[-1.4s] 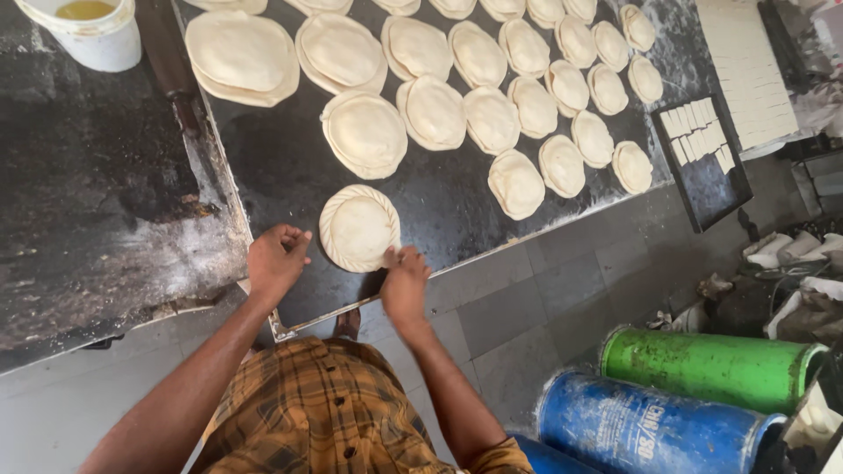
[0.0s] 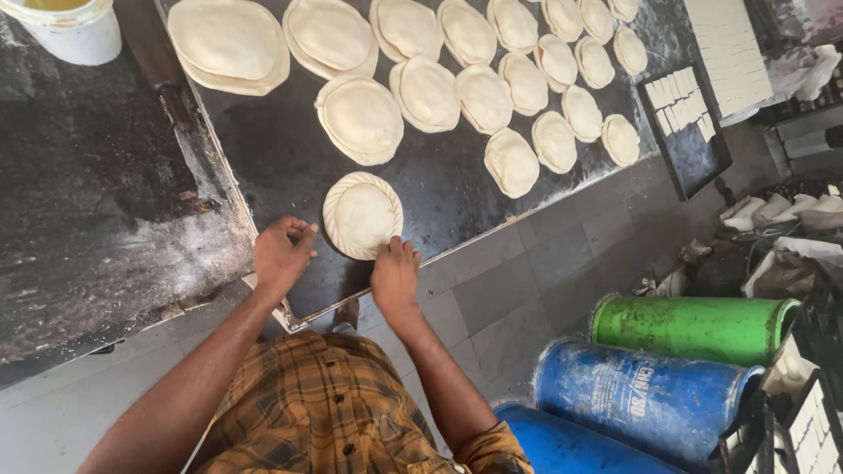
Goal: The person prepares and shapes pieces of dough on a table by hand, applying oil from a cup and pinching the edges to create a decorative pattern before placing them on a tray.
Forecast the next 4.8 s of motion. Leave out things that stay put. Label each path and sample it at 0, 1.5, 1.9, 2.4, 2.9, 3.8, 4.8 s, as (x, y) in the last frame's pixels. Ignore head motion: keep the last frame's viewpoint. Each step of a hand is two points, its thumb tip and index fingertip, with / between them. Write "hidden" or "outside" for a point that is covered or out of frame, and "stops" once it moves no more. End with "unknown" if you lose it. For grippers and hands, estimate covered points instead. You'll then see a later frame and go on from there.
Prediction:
round filled dough pie: (362, 216) (364, 214) (383, 212) (400, 206) (405, 209) (402, 228) (407, 242)
left hand: (314, 227)/(308, 232) (318, 227)/(312, 230) (381, 248)/(371, 208) (393, 261)/(379, 210) (314, 213)/(303, 194) (318, 200)/(323, 198) (332, 214)/(330, 206)
right hand: (385, 261)/(383, 258) (383, 256)/(381, 255) (363, 275)/(386, 212) (370, 296)/(387, 214) (358, 267)/(381, 189) (334, 283)/(345, 208) (389, 280)/(401, 212)

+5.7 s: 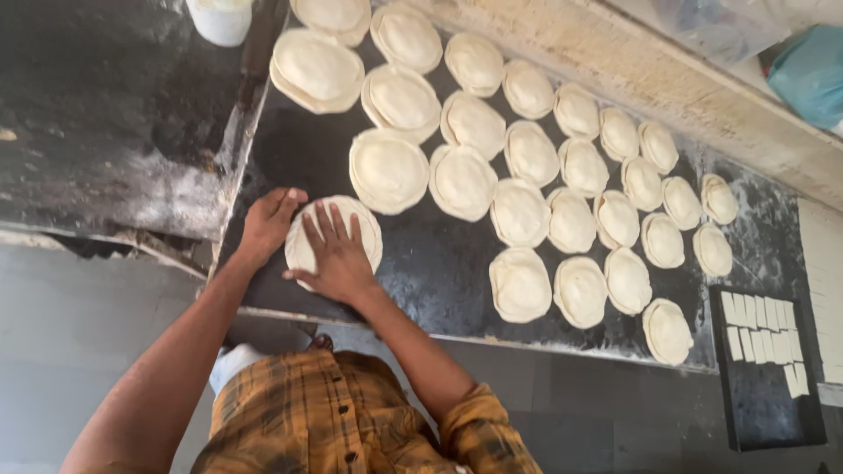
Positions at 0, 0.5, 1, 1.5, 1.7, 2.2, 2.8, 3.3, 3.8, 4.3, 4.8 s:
round filled dough pie: (389, 170) (389, 170) (393, 178) (411, 172) (428, 218) (402, 257) (403, 268) (395, 261) (406, 260) (409, 258) (409, 269)
left hand: (292, 194)/(299, 199) (341, 163)/(328, 159) (384, 154)/(366, 145) (398, 147)/(392, 141) (406, 189)/(402, 182) (416, 260)/(416, 230) (411, 269)/(412, 234) (404, 290)/(409, 249) (414, 324)/(415, 281) (397, 306)/(390, 262) (411, 284)/(392, 244)
right hand: (285, 276)/(308, 214) (421, 204)/(424, 212) (420, 171)/(420, 185) (438, 176)/(453, 185) (459, 215)/(473, 220) (428, 268)/(438, 243) (414, 282)/(446, 227) (407, 333)/(422, 282) (419, 335)/(422, 293) (414, 327)/(420, 282) (402, 289)/(404, 220)

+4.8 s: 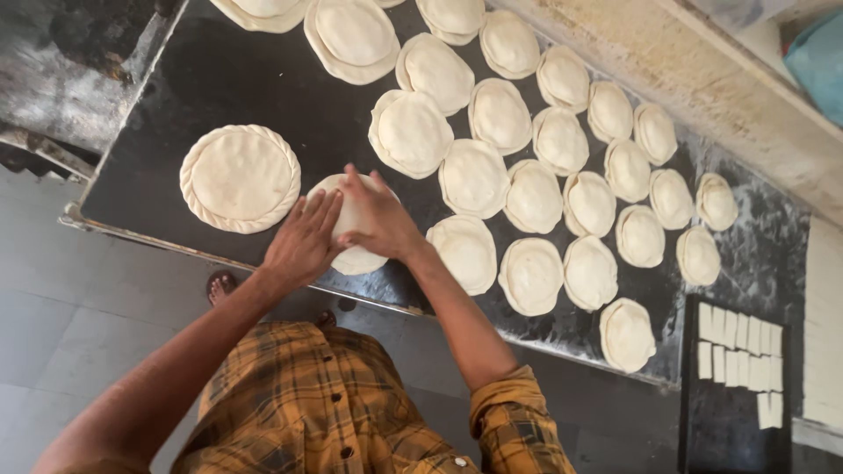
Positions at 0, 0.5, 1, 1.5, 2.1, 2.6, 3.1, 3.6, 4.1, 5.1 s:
round filled dough pie: (353, 224) (350, 229) (361, 217) (363, 215) (363, 208) (370, 212) (373, 212) (372, 211) (371, 207) (373, 202)
left hand: (352, 240)/(337, 192) (359, 234)/(346, 190) (400, 196)/(409, 197) (407, 199)/(404, 199) (352, 211)/(360, 199) (348, 237)/(348, 235) (354, 235)/(353, 233) stops
right hand: (339, 244)/(353, 165) (404, 191)/(410, 176) (402, 215)/(410, 209) (405, 231)/(403, 217) (403, 242)/(403, 226) (409, 236)/(416, 231) (413, 242)/(423, 233) (406, 256)/(414, 241) (386, 265)/(397, 245) (390, 251)/(399, 252)

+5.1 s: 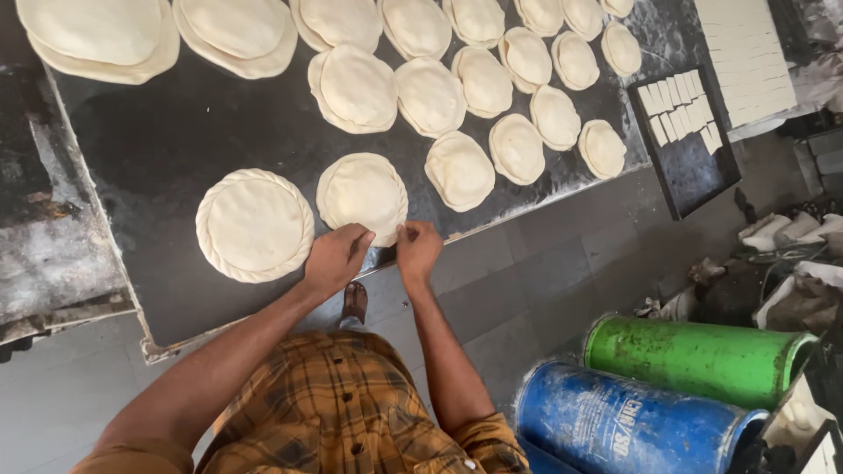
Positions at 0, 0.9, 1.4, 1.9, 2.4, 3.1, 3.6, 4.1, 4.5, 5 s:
round filled dough pie: (361, 199) (361, 191) (365, 201) (363, 205) (379, 203) stops
left hand: (370, 237)/(366, 237) (368, 230)/(365, 230) (367, 169)/(355, 154) (371, 179)/(366, 162) (357, 216)/(329, 200) (359, 211)/(338, 190) stops
right hand: (397, 231)/(404, 227) (368, 253)/(382, 232) (381, 202)/(399, 198) (384, 208)/(413, 193) (389, 165)/(394, 143) (412, 204)/(403, 189) (410, 188)/(411, 182) (410, 196)/(416, 189) (418, 226)/(412, 204) (413, 215)/(411, 203)

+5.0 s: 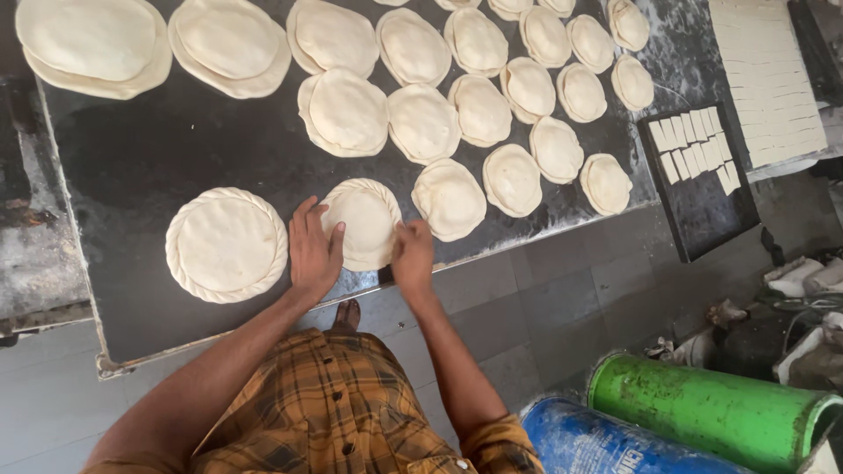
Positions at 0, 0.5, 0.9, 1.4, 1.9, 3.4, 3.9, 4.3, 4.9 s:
left hand: (340, 224)/(325, 205) (337, 224)/(321, 204) (335, 221)/(320, 202) (333, 220)/(318, 200) (332, 220)/(314, 198) (370, 214)/(368, 176) (343, 249)/(297, 218) (345, 241)/(316, 220) (342, 234)/(318, 214)
right hand: (398, 236)/(397, 224) (396, 230)/(405, 226) (400, 244)/(398, 235) (379, 260)/(382, 241) (373, 260)/(382, 240) (370, 226)/(397, 217) (385, 204)/(383, 192) (383, 210)/(385, 199) (390, 212)/(392, 202)

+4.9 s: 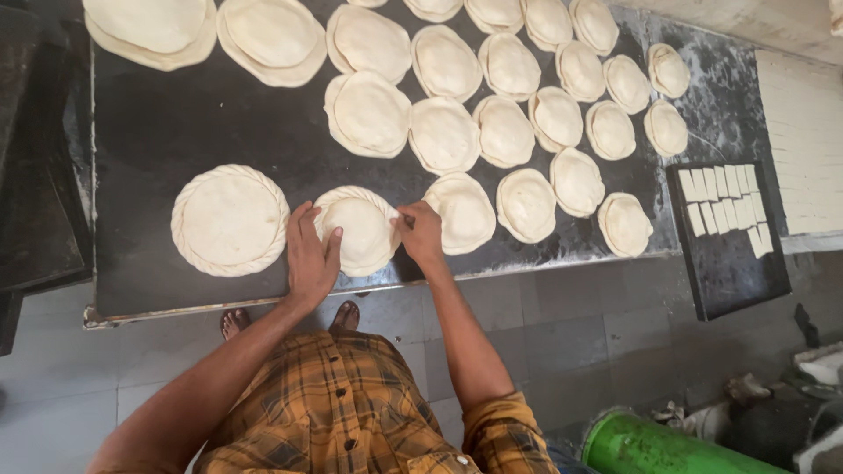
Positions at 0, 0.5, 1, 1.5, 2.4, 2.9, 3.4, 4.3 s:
round filled dough pie: (356, 230) (351, 232) (347, 229) (339, 224) (336, 223) (333, 221) (348, 223) (352, 221)
left hand: (338, 232)/(317, 210) (331, 231)/(313, 209) (328, 229)/(311, 209) (324, 228)/(308, 207) (324, 227)/(309, 205) (323, 230)/(307, 205) (359, 210)/(352, 182) (348, 240)/(311, 207)
right hand: (394, 218)/(398, 208) (400, 234)/(400, 218) (388, 262)/(381, 239) (375, 254)/(375, 235) (384, 253)/(395, 242) (351, 271)/(361, 246) (363, 220)/(380, 213) (386, 204)/(389, 191)

